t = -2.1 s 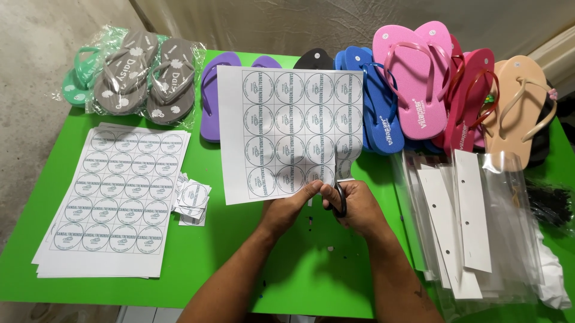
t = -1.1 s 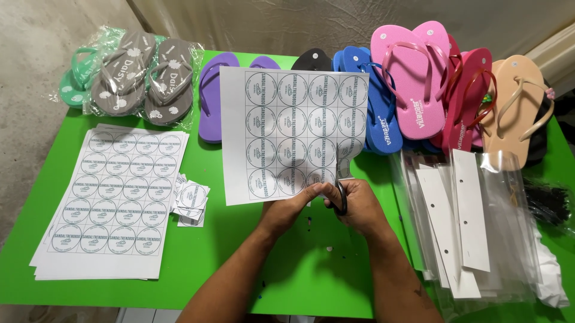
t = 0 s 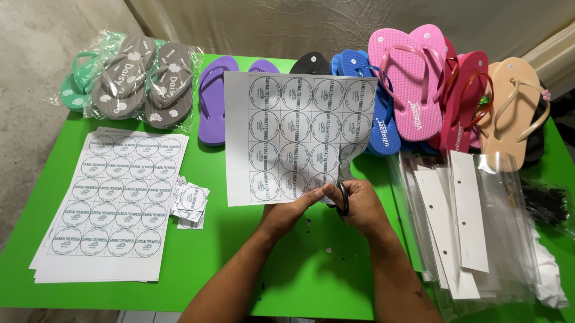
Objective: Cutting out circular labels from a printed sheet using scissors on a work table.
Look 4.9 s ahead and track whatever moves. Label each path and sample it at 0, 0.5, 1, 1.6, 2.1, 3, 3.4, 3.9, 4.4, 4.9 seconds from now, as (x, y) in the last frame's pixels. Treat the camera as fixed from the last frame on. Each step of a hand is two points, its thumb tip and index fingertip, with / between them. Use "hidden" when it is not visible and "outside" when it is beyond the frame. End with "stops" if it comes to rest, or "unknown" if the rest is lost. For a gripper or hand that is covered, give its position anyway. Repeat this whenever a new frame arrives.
black-handled scissors: (341, 186) (343, 185) (346, 183) (349, 181) stops
printed sheet of circular labels: (296, 138) (299, 139) (303, 141) (306, 141) (309, 142) (309, 144) (304, 148) (303, 152) stops
left hand: (326, 194)/(320, 181) (327, 196)/(323, 186) (330, 191)/(326, 179) (332, 189)/(332, 183) (339, 192)/(336, 186) (336, 199)/(332, 190) (335, 202)/(330, 196) (336, 197)/(332, 196) (336, 204)/(331, 203) (337, 204)/(333, 206)
right hand: (322, 182)/(341, 206) (325, 181)/(344, 205) (328, 178)/(346, 204) (330, 176)/(348, 201) (333, 172)/(350, 200) (333, 172)/(350, 201) (331, 174)/(349, 200) (332, 173)/(349, 199) stops

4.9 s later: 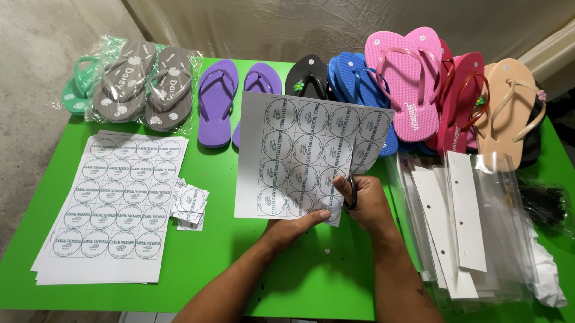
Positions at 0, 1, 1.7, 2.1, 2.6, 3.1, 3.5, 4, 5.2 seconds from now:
black-handled scissors: (350, 180) (349, 180) (349, 179) (352, 179) (353, 178) (356, 178) (359, 177) (361, 176) (368, 174)
printed sheet of circular labels: (305, 157) (303, 164) (303, 166) (304, 170) (306, 170) (307, 174) stops
left hand: (336, 205)/(332, 207) (333, 213)/(323, 210) (325, 220)/(324, 207) (327, 223)/(325, 207) (327, 225)/(326, 216) (329, 227)/(325, 217) (330, 229)/(324, 224) (331, 230)/(323, 221) (332, 231)/(327, 216)
right hand: (334, 172)/(351, 199) (331, 173)/(349, 199) (332, 178)/(340, 200) (335, 178)/(345, 199) (337, 177)/(354, 198) (338, 178)/(359, 198) (343, 177)/(359, 196) (345, 176)/(349, 190) (351, 171)/(370, 193)

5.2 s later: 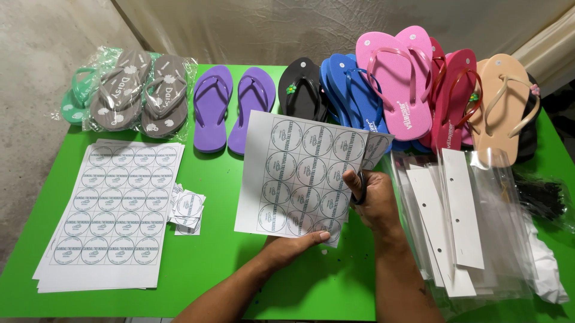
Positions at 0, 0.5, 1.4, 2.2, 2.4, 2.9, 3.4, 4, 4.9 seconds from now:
black-handled scissors: (361, 174) (386, 165) (376, 170) (358, 173) (362, 173) (372, 170) (357, 172) (382, 167) (363, 174)
printed sheet of circular labels: (302, 179) (269, 176) (257, 173) (250, 179) stops
strip of circular labels: (376, 151) (336, 206) (336, 206) (340, 206) (355, 212) (357, 206) (354, 216) (301, 202) (279, 168)
left hand: (327, 233)/(323, 217) (309, 207)/(295, 199) (311, 199)/(310, 187) (346, 205)/(326, 185) (351, 206)/(339, 191) (351, 200)/(337, 186) (337, 193)/(328, 179) (319, 184)/(329, 170) (320, 166)/(316, 189)
right hand: (344, 171)/(364, 193) (383, 155)/(357, 161) (361, 152)/(363, 160) (335, 182)/(358, 157) (335, 173)/(357, 153) (348, 160)/(376, 158) (344, 186)/(363, 163) (355, 166)/(361, 152) (332, 173)/(354, 157)

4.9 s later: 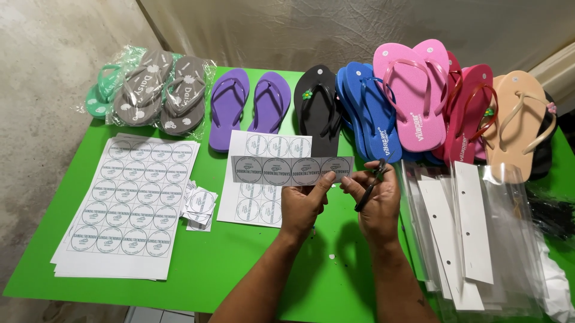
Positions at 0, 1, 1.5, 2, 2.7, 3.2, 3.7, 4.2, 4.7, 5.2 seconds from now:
black-handled scissors: (375, 181) (362, 185) (334, 207) (339, 214) (373, 183) (383, 180) (378, 180) (321, 211) (327, 204) (329, 200)
strip of circular labels: (293, 170) (280, 168) (315, 173) (302, 174) (295, 163) (298, 162) (284, 157) (273, 158) (291, 163) (297, 167)
left hand: (333, 171)/(327, 193) (318, 167)/(318, 175) (335, 195)/(326, 206) (336, 197)/(330, 206) (333, 173)/(326, 178) (315, 168)/(314, 171) (301, 162)/(302, 162) (288, 159)/(287, 155) (311, 169)/(304, 163) (319, 168)/(316, 171)
right hand: (344, 178)/(366, 164) (330, 186)/(345, 163) (322, 206)/(313, 207) (318, 240)/(317, 230) (339, 184)/(355, 172) (346, 181)/(364, 166) (359, 176)/(358, 167) (307, 224)/(309, 226) (317, 211)/(311, 218) (320, 205)/(326, 222)

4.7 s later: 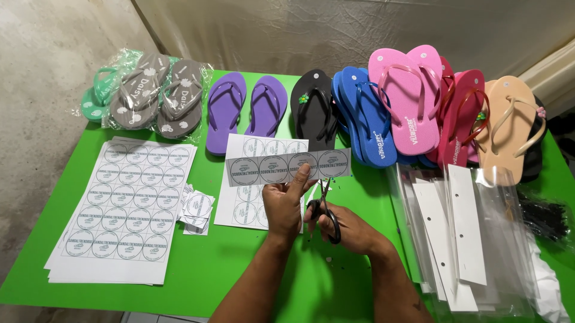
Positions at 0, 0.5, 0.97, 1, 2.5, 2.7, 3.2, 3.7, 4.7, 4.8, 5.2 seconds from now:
left hand: (308, 173)/(301, 167) (316, 172)/(313, 175) (316, 172)/(314, 176) (316, 172)/(314, 176) (316, 169)/(314, 180) (316, 166)/(315, 180) (314, 169)/(311, 173) (312, 170)/(309, 171) (316, 171)/(316, 178) stops
right hand: (314, 215)/(308, 222) (317, 209)/(323, 226) (314, 205)/(324, 226) (314, 205)/(323, 225) (311, 207)/(316, 228) (310, 207)/(315, 228) (310, 207)/(316, 228) stops

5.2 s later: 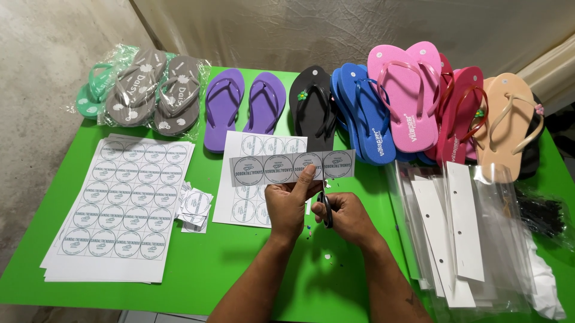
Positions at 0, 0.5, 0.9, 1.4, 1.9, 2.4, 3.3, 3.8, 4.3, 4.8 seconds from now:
black-handled scissors: (324, 196) (323, 197) (323, 196) (325, 196) (326, 196) (327, 195) (326, 193) (326, 195) (322, 202) (344, 194)
strip of circular labels: (292, 168) (291, 168) (292, 168) (294, 171) (296, 171) (297, 172) (296, 172) (282, 174) (271, 185) (258, 188)
single square-cut label: hidden hidden hidden hidden hidden hidden (342, 170) (340, 170) (329, 179) (309, 171)
left hand: (316, 167)/(314, 173) (318, 168)/(313, 171) (318, 170)/(313, 171) (320, 170)/(313, 170) (322, 170)/(315, 170) (324, 171)/(317, 171) (320, 171)/(316, 173) (315, 168)/(319, 181) (329, 175)/(320, 166) (305, 165)/(299, 164)
right hand: (309, 202)/(316, 220) (307, 205)/(315, 222) (308, 205)/(316, 222) (308, 205)/(317, 221) (310, 204)/(319, 220) (310, 203)/(320, 219) (309, 201)/(318, 218) (308, 201)/(317, 218) (306, 208)/(320, 225) (323, 211)/(326, 197)

